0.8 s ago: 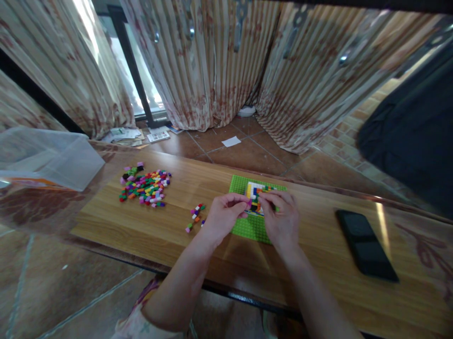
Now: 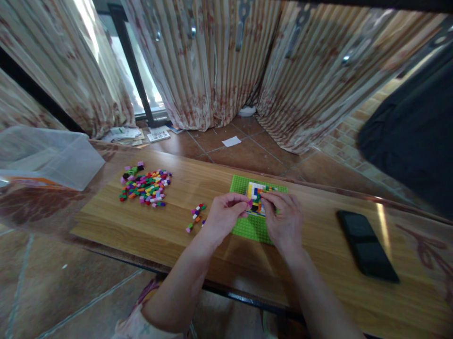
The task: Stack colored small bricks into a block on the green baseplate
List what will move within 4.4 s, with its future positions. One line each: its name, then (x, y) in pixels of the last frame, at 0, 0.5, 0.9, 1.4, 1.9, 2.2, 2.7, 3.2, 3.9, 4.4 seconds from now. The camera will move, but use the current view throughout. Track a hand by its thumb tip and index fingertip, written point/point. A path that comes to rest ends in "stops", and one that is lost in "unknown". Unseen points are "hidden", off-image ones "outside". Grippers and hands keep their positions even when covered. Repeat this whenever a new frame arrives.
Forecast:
small orange brick: hidden hidden hidden hidden hidden hidden hidden hidden (255, 202) (272, 203)
left hand: (253, 204)/(253, 203) (252, 204)/(253, 203) (252, 205)/(254, 203) (252, 206)/(254, 204) (251, 205)/(253, 203) (251, 205)/(254, 203) (253, 207)/(254, 205) (249, 203)/(248, 200) (261, 208)/(261, 202) (256, 205)/(256, 200)
right hand: (264, 199)/(259, 196) (264, 199)/(260, 198) (263, 198)/(258, 198) (262, 199)/(256, 198) (267, 195)/(275, 185) (264, 195)/(272, 185) (262, 194)/(270, 185) (276, 193)/(276, 186) (259, 209)/(252, 202) (273, 206)/(269, 202)

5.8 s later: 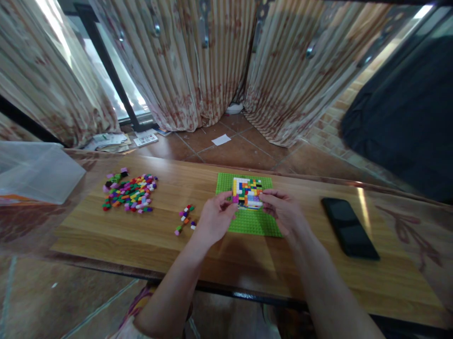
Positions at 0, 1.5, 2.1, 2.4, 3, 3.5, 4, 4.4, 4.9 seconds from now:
small orange brick: hidden hidden hidden (231, 205) (239, 202) (269, 204) (263, 199) (260, 195) (258, 193)
left hand: (238, 206)/(237, 193) (198, 184)/(197, 178) (207, 188)/(206, 183) (222, 186)/(229, 195) (232, 201)/(235, 199) (228, 200)/(231, 197) (233, 199)/(236, 199) stops
right hand: (258, 194)/(263, 194) (196, 237)/(186, 227) (204, 225)/(199, 230) (226, 207)/(219, 202) (242, 206)/(236, 201) (268, 205)/(270, 203) (265, 200)/(264, 199) (260, 198)/(262, 198) (256, 196)/(260, 192)

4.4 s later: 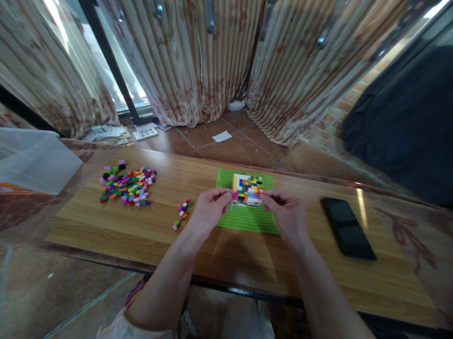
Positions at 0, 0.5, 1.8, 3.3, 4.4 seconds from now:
small purple brick: hidden hidden (246, 199) (260, 197) (259, 194)
left hand: (234, 196)/(237, 196) (236, 197)/(238, 196) (242, 203)/(248, 197) (233, 195)/(234, 191) (233, 196)/(234, 191)
right hand: (261, 195)/(262, 195) (256, 193)/(260, 190) (250, 202)/(246, 197) (260, 200)/(258, 200) (258, 194)/(261, 196)

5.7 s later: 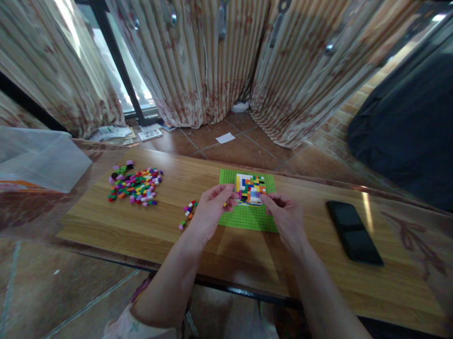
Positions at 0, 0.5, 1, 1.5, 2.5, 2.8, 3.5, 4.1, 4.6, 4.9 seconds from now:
small yellow brick: (225, 204) hidden hidden hidden (242, 203) (252, 200) (274, 194) (260, 189) stops
left hand: (236, 186)/(237, 189) (238, 191)/(237, 191) (241, 197)/(242, 194) (243, 195)/(242, 194) (244, 196)/(247, 187) (244, 200)/(242, 212) (236, 192)/(236, 202) stops
right hand: (261, 195)/(264, 199) (264, 195)/(266, 197) (263, 195)/(266, 197) (264, 196)/(265, 198) (240, 205)/(236, 204) (242, 206)/(240, 207) (277, 191)/(276, 186) (261, 193)/(258, 192) (259, 190)/(263, 188) (259, 189)/(265, 188)

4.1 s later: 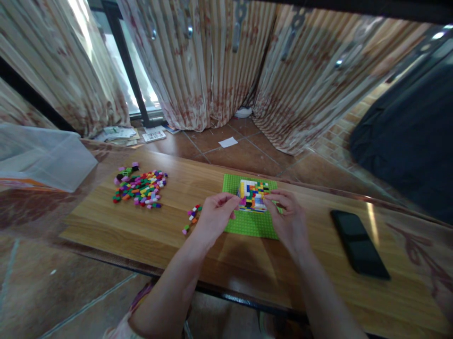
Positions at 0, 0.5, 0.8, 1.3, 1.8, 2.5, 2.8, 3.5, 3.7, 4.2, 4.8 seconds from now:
small white brick: hidden hidden hidden hidden (250, 204) (254, 209) (264, 204) (266, 199) (267, 199) (267, 200) hidden
left hand: (243, 197)/(242, 206) (243, 198)/(242, 207) (244, 199)/(243, 206) (249, 204)/(248, 203) (254, 208)/(251, 204) (255, 209)/(252, 199) (253, 205)/(250, 199) (243, 207)/(248, 205) (242, 208)/(248, 206) (243, 209)/(249, 207) (238, 206)/(241, 200)
right hand: (266, 199)/(262, 198) (264, 197)/(268, 195) (264, 196)/(270, 195) (283, 196)/(282, 197) (261, 210)/(251, 203) (256, 212)/(252, 209) (268, 206)/(264, 204) (269, 202)/(264, 200) (267, 200)/(266, 197) (266, 199)/(269, 196) (274, 199)/(272, 194)

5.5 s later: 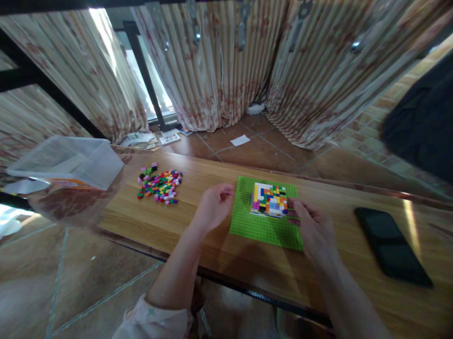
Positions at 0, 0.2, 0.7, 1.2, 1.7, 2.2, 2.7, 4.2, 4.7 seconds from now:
small green brick: (213, 203) (213, 203) (213, 201) (262, 206) (271, 201) hidden hidden hidden hidden
left hand: (229, 198)/(237, 192) (209, 197)/(209, 199) (211, 203)/(214, 206) (261, 211)/(259, 209) (272, 206)/(272, 204) (266, 199)/(262, 196) (279, 229)/(285, 214) (281, 237)/(289, 210) (283, 226)/(285, 207)
right hand: (294, 200)/(286, 201) (297, 202)/(293, 201) (301, 202)/(299, 200) (280, 208)/(275, 202) (300, 202)/(297, 199) (292, 205)/(287, 202) (284, 210)/(278, 208) (283, 204)/(283, 200) (281, 203)/(283, 200)

